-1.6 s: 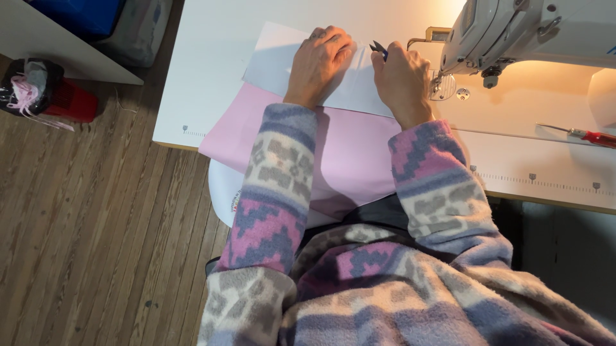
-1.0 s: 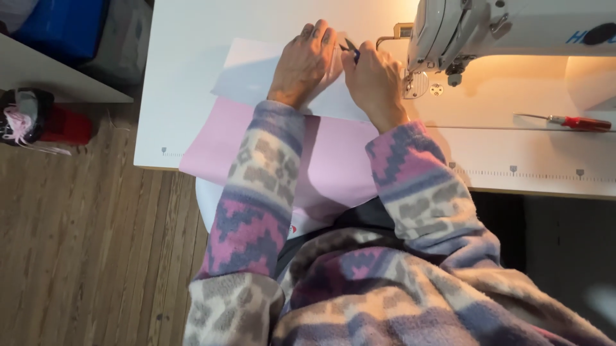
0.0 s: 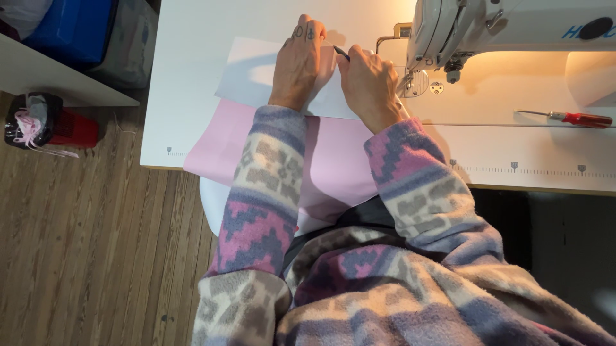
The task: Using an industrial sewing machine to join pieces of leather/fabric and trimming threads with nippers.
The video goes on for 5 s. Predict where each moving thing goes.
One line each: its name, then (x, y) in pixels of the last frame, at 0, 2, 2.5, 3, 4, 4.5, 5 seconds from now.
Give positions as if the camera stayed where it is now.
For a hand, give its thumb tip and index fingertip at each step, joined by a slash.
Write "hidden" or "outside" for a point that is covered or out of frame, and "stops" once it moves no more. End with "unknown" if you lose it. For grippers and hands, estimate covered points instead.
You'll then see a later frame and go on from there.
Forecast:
blue thread nippers: (345, 55) hidden hidden (597, 150) hidden hidden hidden
pink, white and black fabric piece with logos: (313, 144) (312, 169) (312, 170) (296, 173) stops
left hand: (326, 48)/(319, 38) (432, 194)/(412, 157) (403, 166)/(398, 167) (358, 145)/(364, 151) (337, 145)/(349, 152) (262, 149)/(268, 148) (79, 229)/(75, 238)

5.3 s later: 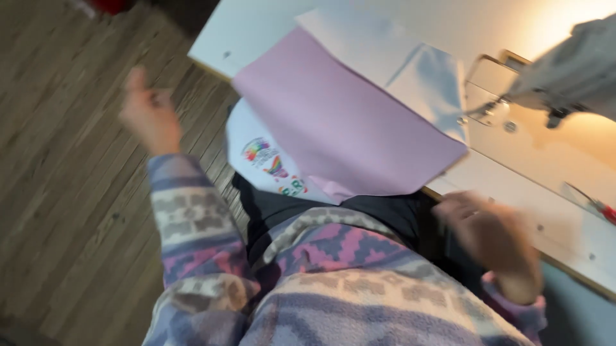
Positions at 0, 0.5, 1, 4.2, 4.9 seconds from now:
pink, white and black fabric piece with logos: (345, 120) (141, 105) outside (379, 314) (356, 330)
left hand: (166, 93)/(143, 76) (93, 100)/(62, 96) (218, 180)/(209, 176) (377, 247)/(383, 235) (282, 268)/(303, 257)
right hand: (456, 211)/(456, 204) (364, 219)/(360, 198) (354, 204)/(362, 164) unknown

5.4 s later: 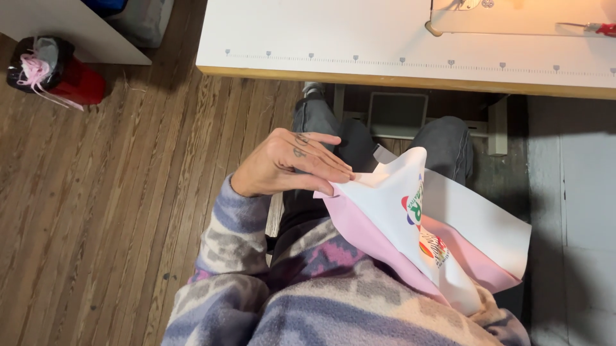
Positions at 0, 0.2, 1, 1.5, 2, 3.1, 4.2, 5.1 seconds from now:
pink, white and black fabric piece with logos: (419, 229) (419, 230) (415, 224) (411, 224) (401, 221) (417, 219) (418, 223) (426, 225)
left hand: (328, 195)/(339, 181) (330, 193)/(339, 184) (331, 195)/(338, 181) (334, 197)/(337, 187) (326, 191)/(328, 181) (345, 209)/(351, 193) (354, 216)/(365, 205) (352, 196)/(361, 185)

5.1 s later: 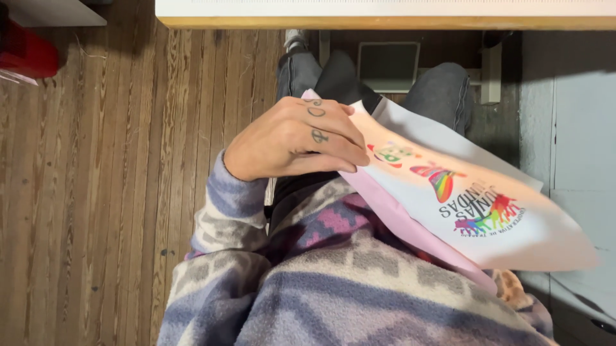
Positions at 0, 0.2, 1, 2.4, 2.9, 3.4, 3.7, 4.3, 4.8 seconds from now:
pink, white and black fabric piece with logos: (438, 197) (435, 197) (452, 190) (435, 199) (431, 191) (432, 194) (444, 198) (432, 193) (428, 203)
left hand: (351, 171)/(360, 157) (353, 174)/(367, 163) (349, 163)/(348, 149) (364, 206)/(367, 189) (347, 200)/(345, 189) (335, 181)/(331, 172) (386, 209)/(391, 188) (370, 207)/(368, 195) (354, 206)/(352, 193)

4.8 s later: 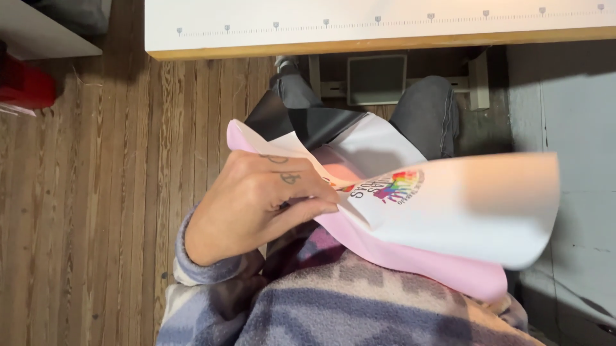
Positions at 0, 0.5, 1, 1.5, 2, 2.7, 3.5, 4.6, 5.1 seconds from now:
pink, white and black fabric piece with logos: (399, 204) (405, 200) (410, 190) (409, 193) (405, 190) (392, 180) (396, 169) (398, 172) (447, 188)
left hand: (332, 210)/(329, 199) (363, 211)/(365, 196) (376, 205)/(376, 189) (381, 211)/(383, 199) (387, 209)/(398, 195) (389, 210)/(393, 195) (410, 223)/(414, 201) (416, 219)/(416, 207) (312, 139)/(315, 126)

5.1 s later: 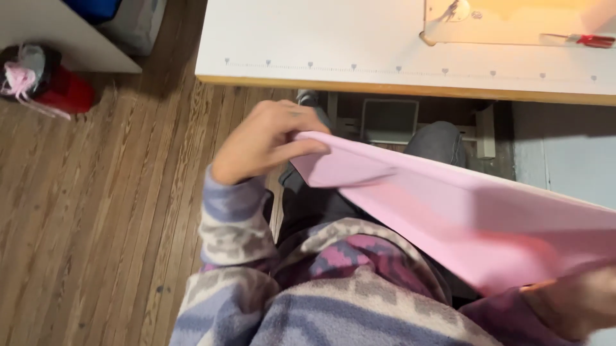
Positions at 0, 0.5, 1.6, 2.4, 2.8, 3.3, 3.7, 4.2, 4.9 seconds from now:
pink, white and black fabric piece with logos: (443, 207) (450, 176) (436, 186) (437, 180) (418, 177) (396, 178) (392, 178) (319, 92) (339, 66)
left hand: (327, 154)/(331, 144) (363, 203)/(370, 189) (397, 224)/(398, 207) (379, 198)/(377, 187) (355, 190)/(356, 179) (398, 218)/(398, 199) (372, 183)/(376, 173) (372, 49)/(376, 36) outside

